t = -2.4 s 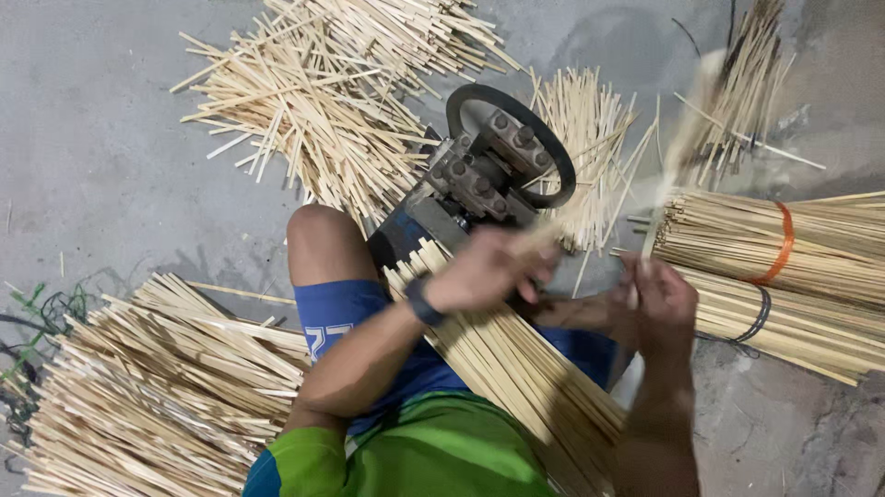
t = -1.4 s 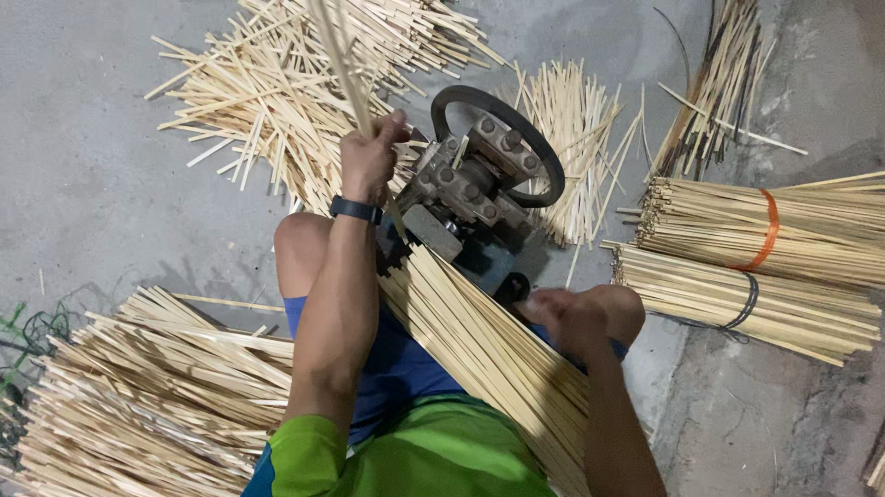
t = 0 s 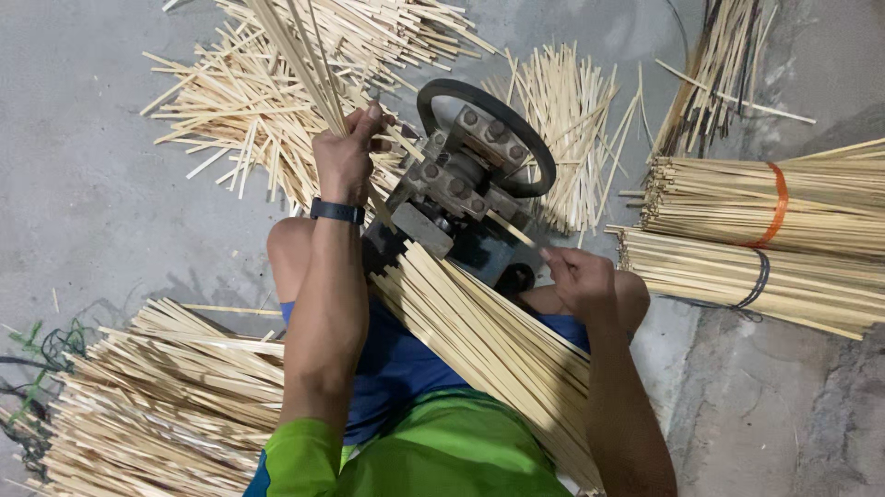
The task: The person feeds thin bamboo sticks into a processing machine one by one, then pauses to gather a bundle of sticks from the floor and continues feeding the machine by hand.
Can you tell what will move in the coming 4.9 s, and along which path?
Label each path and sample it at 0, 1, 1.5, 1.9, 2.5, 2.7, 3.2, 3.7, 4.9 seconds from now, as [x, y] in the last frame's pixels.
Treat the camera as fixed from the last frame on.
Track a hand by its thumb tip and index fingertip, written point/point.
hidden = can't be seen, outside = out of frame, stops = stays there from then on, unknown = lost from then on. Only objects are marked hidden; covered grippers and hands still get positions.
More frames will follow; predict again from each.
handful of bamboo strips: [318, 90] [296, 75] [333, 94] [316, 87] [282, 94] [281, 94] [319, 87] stops
thin bamboo strip: hidden [641, 283] [520, 229] [395, 140] hidden hidden hidden hidden hidden
thin bamboo strip: hidden hidden hidden hidden [600, 304] [600, 292] [556, 257] [399, 133] hidden
left hand: [375, 108]/[382, 114] [343, 92]/[369, 101] [386, 113]/[387, 125] [358, 94]/[377, 106] [320, 92]/[343, 101] [325, 93]/[341, 129] [382, 115]/[381, 131] [368, 100]/[375, 104] [375, 103]/[377, 107]
right hand: [546, 254]/[549, 252] [633, 276]/[630, 280] [562, 259]/[563, 258] [532, 314]/[532, 320] [598, 309]/[597, 298] [604, 299]/[604, 288] [561, 266]/[564, 256] [533, 320]/[534, 318] [548, 259]/[553, 254]

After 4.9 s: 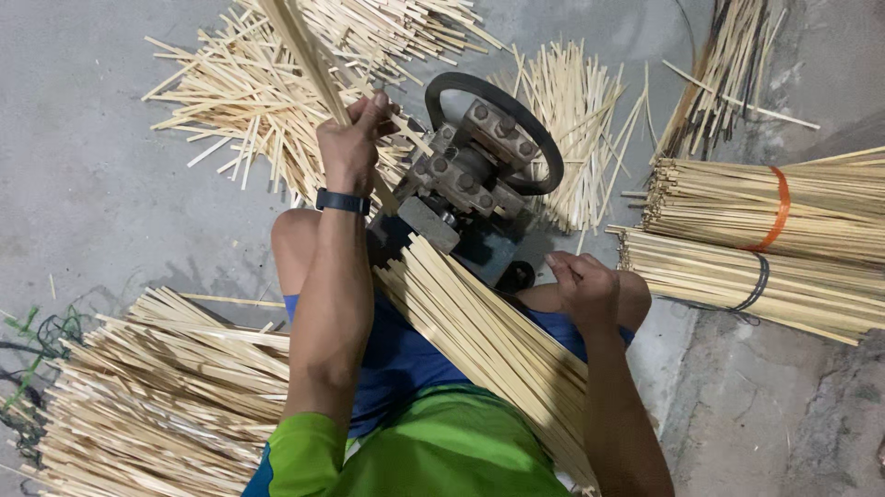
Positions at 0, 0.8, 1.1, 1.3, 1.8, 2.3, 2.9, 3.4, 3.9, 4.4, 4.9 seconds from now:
handful of bamboo strips: [321, 80] [521, 194] [237, 85] [259, 94] [326, 92] [265, 89] [410, 130] [145, 143] [149, 154] [181, 118] [311, 91]
thin bamboo strip: hidden [645, 167] [632, 304] [613, 293] [404, 144] [340, 143] [430, 268] [432, 191] hidden hidden hidden
thin bamboo strip: hidden hidden hidden hidden hidden hidden hidden [519, 291] [522, 284] [554, 281] [499, 225]
left hand: [381, 98]/[382, 102] [510, 207]/[527, 207] [283, 70]/[308, 83] [311, 93]/[320, 108] [380, 106]/[387, 114] [309, 83]/[341, 80] [404, 238]/[416, 248] [306, 254]/[324, 280] [270, 212]/[285, 220] [292, 183]/[308, 187] [366, 127]/[367, 136]
right hand: [550, 258]/[555, 253] [626, 246]/[613, 245] [632, 302]/[629, 301] [600, 282]/[602, 285] [549, 301]/[556, 303] [540, 327]/[535, 326] [460, 265]/[462, 228] [584, 168]/[595, 184] [511, 246]/[529, 231] [547, 283]/[546, 277] [517, 242]/[521, 239]

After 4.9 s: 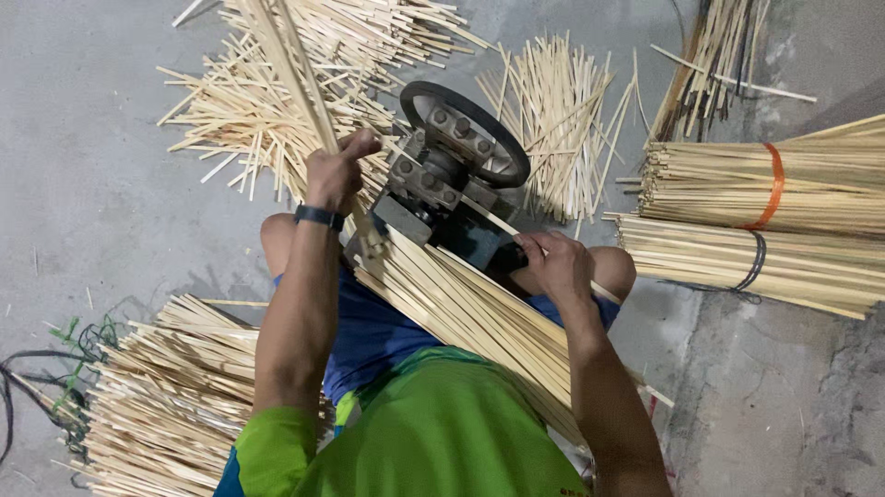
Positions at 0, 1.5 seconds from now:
handful of bamboo strips: [310, 104] [278, 104]
left hand: [364, 133]/[367, 142] [331, 120]/[339, 134]
right hand: [522, 238]/[526, 234] [547, 255]/[548, 246]

